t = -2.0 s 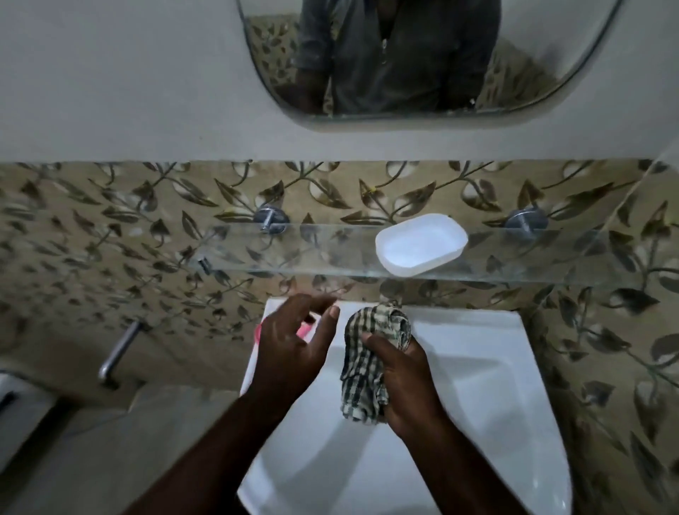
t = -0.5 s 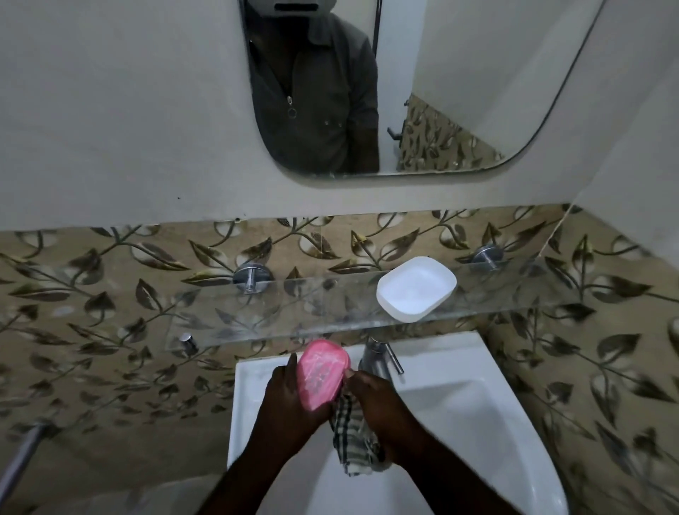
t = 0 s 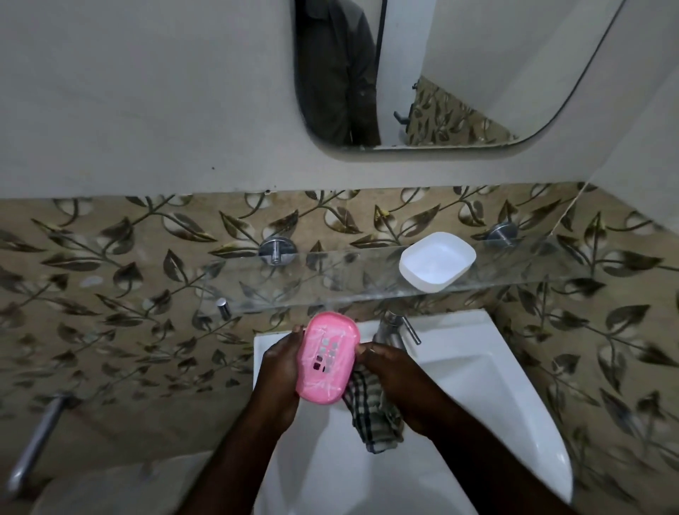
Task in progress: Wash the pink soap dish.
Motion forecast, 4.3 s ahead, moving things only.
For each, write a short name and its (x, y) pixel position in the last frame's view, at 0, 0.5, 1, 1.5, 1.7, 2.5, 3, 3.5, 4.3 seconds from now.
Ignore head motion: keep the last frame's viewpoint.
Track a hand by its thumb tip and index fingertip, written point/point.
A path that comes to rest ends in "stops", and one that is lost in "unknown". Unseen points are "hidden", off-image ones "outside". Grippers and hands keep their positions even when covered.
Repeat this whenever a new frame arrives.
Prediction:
pink soap dish: (327, 357) (333, 374) (358, 374) (376, 378) (367, 390) (364, 375) (368, 351) (373, 383) (349, 354)
checkered cloth: (372, 410) (391, 417) (432, 383) (427, 387) (418, 400) (403, 394) (398, 410) (396, 383) (379, 405)
left hand: (302, 330)/(321, 336) (307, 345)/(343, 345) (342, 357)/(368, 348) (350, 346)/(385, 349) (346, 351)/(374, 342) (351, 340)/(375, 331) (357, 340)/(374, 338) (367, 339)/(373, 338) (317, 321)/(354, 328)
right hand: (356, 347)/(349, 363) (368, 356)/(359, 373) (423, 363)/(410, 337) (415, 367)/(402, 350) (402, 381)/(395, 357) (381, 376)/(378, 355) (372, 392)/(367, 372) (375, 362)/(372, 342) (379, 415)/(362, 394)

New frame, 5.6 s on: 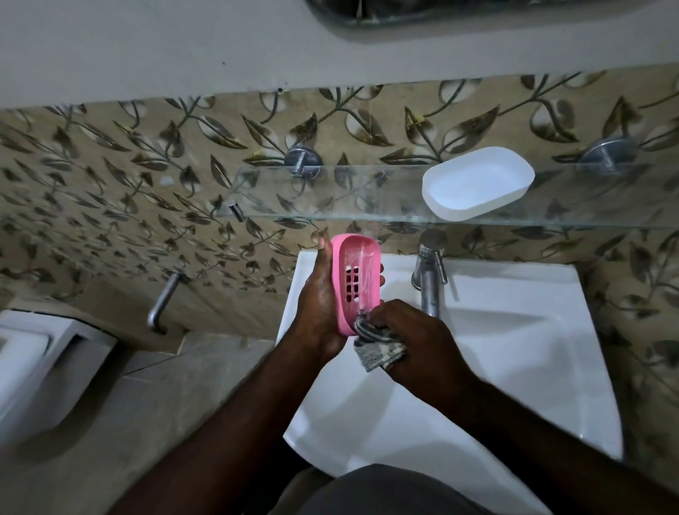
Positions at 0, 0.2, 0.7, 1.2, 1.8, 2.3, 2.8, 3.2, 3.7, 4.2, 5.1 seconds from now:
pink soap dish: (355, 282) (354, 270) (355, 269) (357, 282) (353, 276) (351, 274) (349, 283) (350, 284) (349, 287) (341, 269) (334, 268)
checkered cloth: (377, 342) (368, 338) (372, 320) (381, 321) (356, 333) (360, 335) (378, 318) (380, 320) (387, 323) (362, 331) (351, 331)
left hand: (323, 241)/(369, 258) (321, 238)/(368, 255) (347, 234)/(369, 248) (355, 265)/(365, 241) (350, 260)/(353, 235) (348, 259)/(350, 232) (345, 261)/(355, 240) (344, 261)/(358, 245) (342, 257)/(366, 257) (334, 253)/(364, 255) (311, 239)/(357, 254)
right hand: (366, 341)/(368, 323) (353, 340)/(356, 324) (355, 321)/(363, 313) (368, 319)/(366, 296) (346, 334)/(338, 308) (354, 332)/(345, 310) (368, 318)/(366, 298) (368, 319)/(365, 302) (380, 312)/(376, 300) (339, 336)/(340, 311) (334, 331)/(337, 319)

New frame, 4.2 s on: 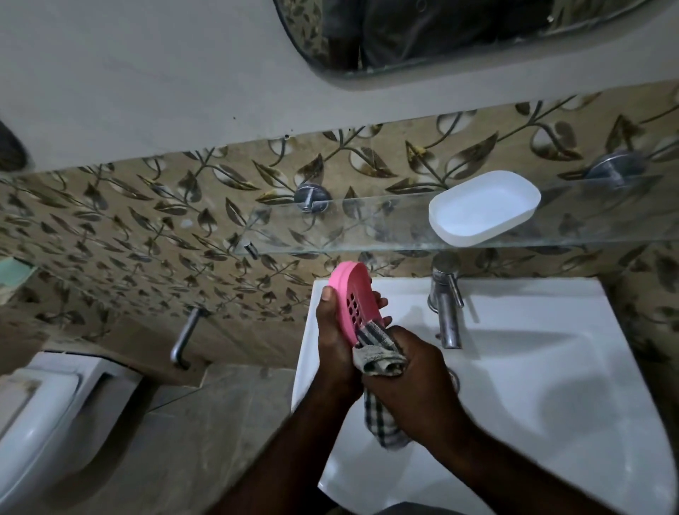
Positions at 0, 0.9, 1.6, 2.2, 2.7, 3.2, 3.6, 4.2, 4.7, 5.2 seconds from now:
pink soap dish: (354, 302) (348, 301) (339, 311) (339, 312) (334, 311) (328, 299) (330, 298) (333, 306) (338, 311) (325, 312)
checkered cloth: (380, 364) (369, 364) (395, 351) (387, 374) (326, 306) (323, 320) (332, 335) (339, 323) (348, 326) (325, 346)
left hand: (346, 287)/(377, 285) (323, 273)/(370, 284) (311, 277)/(359, 288) (307, 281)/(359, 288) (320, 268)/(356, 280) (306, 264)/(355, 288) (307, 260)/(352, 276) (317, 269)/(363, 292) (320, 267)/(370, 292) (309, 272)/(353, 297)
right hand: (357, 371)/(357, 345) (352, 365)/(354, 352) (386, 343)/(377, 327) (385, 354)/(372, 342) (329, 330)/(323, 307) (343, 340)/(325, 320) (340, 344)/(336, 360) (346, 345)/(333, 324) (370, 349)/(344, 335) (347, 366)/(312, 354)

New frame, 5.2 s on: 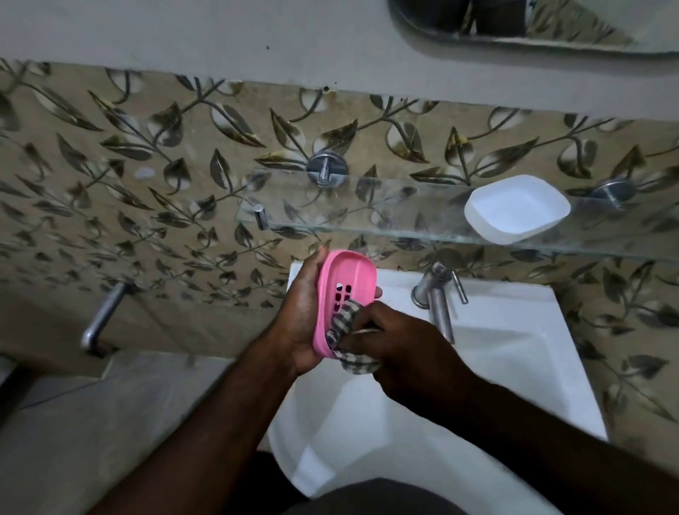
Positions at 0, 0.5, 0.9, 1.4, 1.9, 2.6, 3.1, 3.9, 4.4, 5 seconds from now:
pink soap dish: (344, 298) (353, 308) (352, 301) (349, 300) (347, 310) (360, 295) (360, 305) (363, 319) (363, 290) (369, 315)
checkered cloth: (350, 337) (361, 330) (373, 305) (386, 329) (365, 303) (366, 311) (384, 295) (371, 290) (377, 353) (413, 309)
left hand: (329, 252)/(375, 284) (338, 260)/(388, 293) (337, 251)/(388, 279) (320, 250)/(373, 262) (343, 257)/(377, 259) (342, 253)/(374, 264) (358, 250)/(399, 265) (357, 253)/(393, 274) (352, 249)/(381, 274) (373, 279)/(396, 303)
right hand: (377, 359)/(335, 345) (387, 346)/(351, 330) (390, 320)/(358, 305) (389, 331)/(374, 318) (374, 312)/(354, 272) (374, 324)/(374, 311) (380, 264)/(365, 258) (381, 314)/(366, 278) (361, 319)/(357, 318) (399, 284)/(404, 267)

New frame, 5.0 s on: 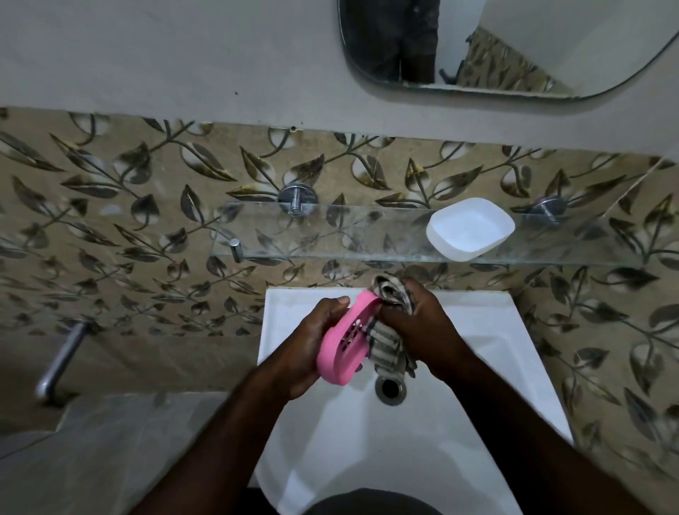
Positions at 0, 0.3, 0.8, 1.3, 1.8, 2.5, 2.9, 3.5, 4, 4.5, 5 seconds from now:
pink soap dish: (348, 337) (360, 315) (337, 321) (334, 324) (341, 306) (342, 306) (338, 303) (320, 299) (357, 292) (356, 292) (335, 324)
checkered cloth: (388, 327) (394, 328) (389, 328) (346, 349) (347, 342) (358, 332) (359, 335) (351, 312) (326, 316) (325, 324) (355, 326)
left hand: (349, 303)/(372, 323) (375, 333)/(366, 307) (328, 312)/(335, 303) (320, 306)/(348, 312) (328, 293)/(349, 299) (337, 291)/(349, 291) (333, 288)/(346, 287) (347, 308)/(352, 294) (346, 319)/(352, 316) (341, 313)/(346, 323) (335, 332)/(346, 333)
right hand: (374, 305)/(376, 289) (386, 298)/(390, 284) (386, 299)/(386, 302) (351, 363)/(331, 350) (348, 346)/(338, 330) (368, 345)/(347, 305) (369, 332)/(350, 318) (356, 309)/(340, 286) (333, 335)/(312, 299) (336, 346)/(314, 296) (360, 333)/(338, 289)

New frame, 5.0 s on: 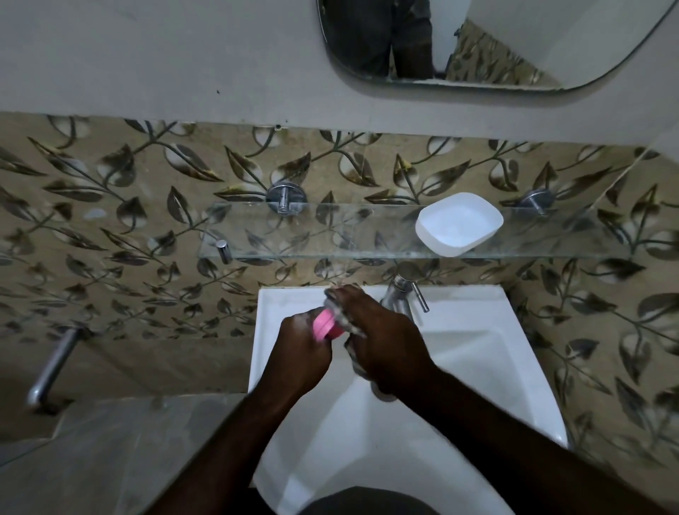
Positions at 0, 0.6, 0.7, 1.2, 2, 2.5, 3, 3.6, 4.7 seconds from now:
pink soap dish: (327, 323) (360, 303) (356, 299) (361, 298) (345, 331) (332, 325) (329, 319) (318, 314) (339, 318)
checkered cloth: (346, 324) (329, 325) (324, 320) (320, 327) (372, 321) (357, 329) (353, 330) (343, 329) (367, 304)
left hand: (327, 331)/(338, 331) (336, 331)/(350, 333) (332, 328)/(344, 329) (325, 328)/(345, 329) (360, 351)/(360, 337) (344, 320)/(344, 324) (342, 319)/(345, 316) (332, 316)/(330, 304) (335, 326)/(349, 305)
right hand: (351, 331)/(328, 288) (339, 346)/(316, 298) (339, 336)/(316, 288) (325, 339)/(305, 293) (364, 307)/(354, 279) (356, 311)/(338, 280) (354, 313)/(340, 273) (340, 313)/(331, 268) (370, 311)/(354, 266)

